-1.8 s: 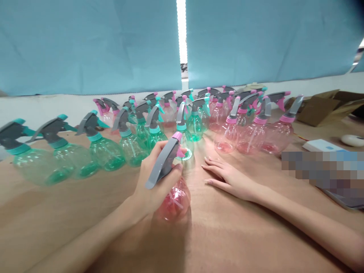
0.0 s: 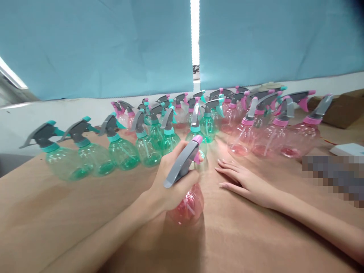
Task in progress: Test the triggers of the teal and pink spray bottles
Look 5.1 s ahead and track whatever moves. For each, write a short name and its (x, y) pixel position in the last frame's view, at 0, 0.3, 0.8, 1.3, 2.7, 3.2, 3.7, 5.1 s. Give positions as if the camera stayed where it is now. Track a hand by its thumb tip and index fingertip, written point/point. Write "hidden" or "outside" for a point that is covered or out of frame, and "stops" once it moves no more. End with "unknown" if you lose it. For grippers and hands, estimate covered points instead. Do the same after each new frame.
pink spray bottle with grey head: (187, 190) (187, 192) (189, 188) (190, 188) (189, 188) (189, 191) (189, 190) (224, 181)
left hand: (193, 176)/(197, 165) (193, 175)/(194, 169) (193, 171)/(198, 156) (194, 169)/(198, 155) (194, 171)/(204, 154) (193, 173)/(200, 169) (192, 169)/(199, 163) (227, 157)/(233, 145)
right hand: (223, 187)/(216, 170) (223, 188)/(216, 170) (223, 187)/(216, 170) (223, 187)/(215, 170) (223, 187)/(215, 170) (223, 187)/(216, 170) (222, 187)/(216, 170) (223, 213)/(224, 153)

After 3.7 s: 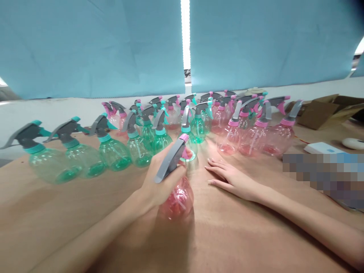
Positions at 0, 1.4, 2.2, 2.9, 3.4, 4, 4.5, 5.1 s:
pink spray bottle with grey head: (177, 186) (209, 177) (210, 149) (209, 138) stops
pink spray bottle with grey head: (230, 133) (230, 133) (230, 133) (230, 133) (230, 133) (230, 133) (234, 133) (242, 159)
left hand: (180, 167)/(186, 161) (212, 155)/(218, 144) (192, 174)/(191, 164) (186, 175)/(189, 170) (186, 175)/(189, 170) (188, 175)/(191, 171) (212, 175)/(213, 175) (224, 176)/(217, 167)
right hand: (210, 184)/(205, 169) (207, 205)/(210, 151) (209, 160)/(212, 141) (210, 145)/(213, 130) (217, 145)/(219, 127) (224, 128)/(233, 120) (229, 132)/(230, 126) (235, 160)/(241, 151)

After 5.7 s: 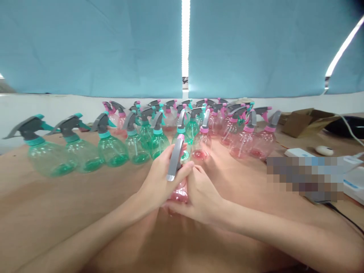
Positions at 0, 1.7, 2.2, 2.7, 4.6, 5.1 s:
pink spray bottle with grey head: (179, 184) hidden (172, 171) hidden (172, 172) (170, 173)
right hand: (162, 203)/(174, 180) (196, 192)/(190, 175) stops

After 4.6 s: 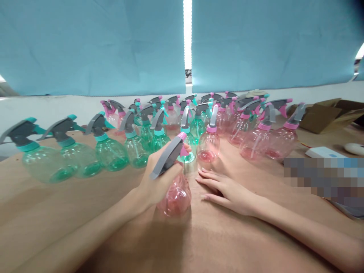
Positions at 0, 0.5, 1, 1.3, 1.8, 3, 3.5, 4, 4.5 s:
pink spray bottle with grey head: (175, 184) (173, 185) (175, 183) (175, 183) hidden (175, 183) (174, 184) (178, 194) (178, 194)
left hand: (179, 164)/(186, 152) (179, 166)/(183, 164) (178, 165)/(186, 156) (180, 165)/(190, 152) unknown

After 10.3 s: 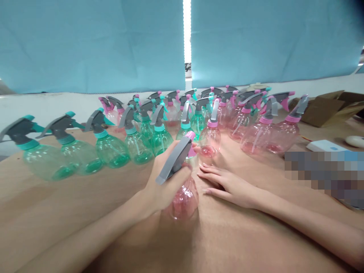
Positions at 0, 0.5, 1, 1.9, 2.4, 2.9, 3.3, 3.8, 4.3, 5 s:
pink spray bottle with grey head: (181, 185) (180, 187) (182, 184) (250, 174) (251, 146) (236, 130) stops
pink spray bottle with grey head: (260, 132) (260, 132) (260, 132) (260, 132) (260, 132) (260, 132) (260, 132) (260, 132) (256, 129) (255, 159)
left hand: (186, 169)/(186, 163) (183, 169)/(186, 162) (185, 166)/(194, 148) (255, 154)/(257, 138) (238, 160)/(234, 144) (226, 178)/(232, 167) (226, 177)/(231, 168) (225, 175)/(229, 168) (223, 176)/(227, 168) (240, 167)/(233, 156)
right hand: (206, 194)/(198, 174) (207, 194)/(197, 174) (206, 194)/(197, 174) (233, 195)/(237, 157) (241, 156)/(250, 142) (229, 138)/(238, 130) (228, 137)/(238, 127) (267, 131)/(273, 133) (254, 124)/(257, 121) (254, 162)/(265, 156)

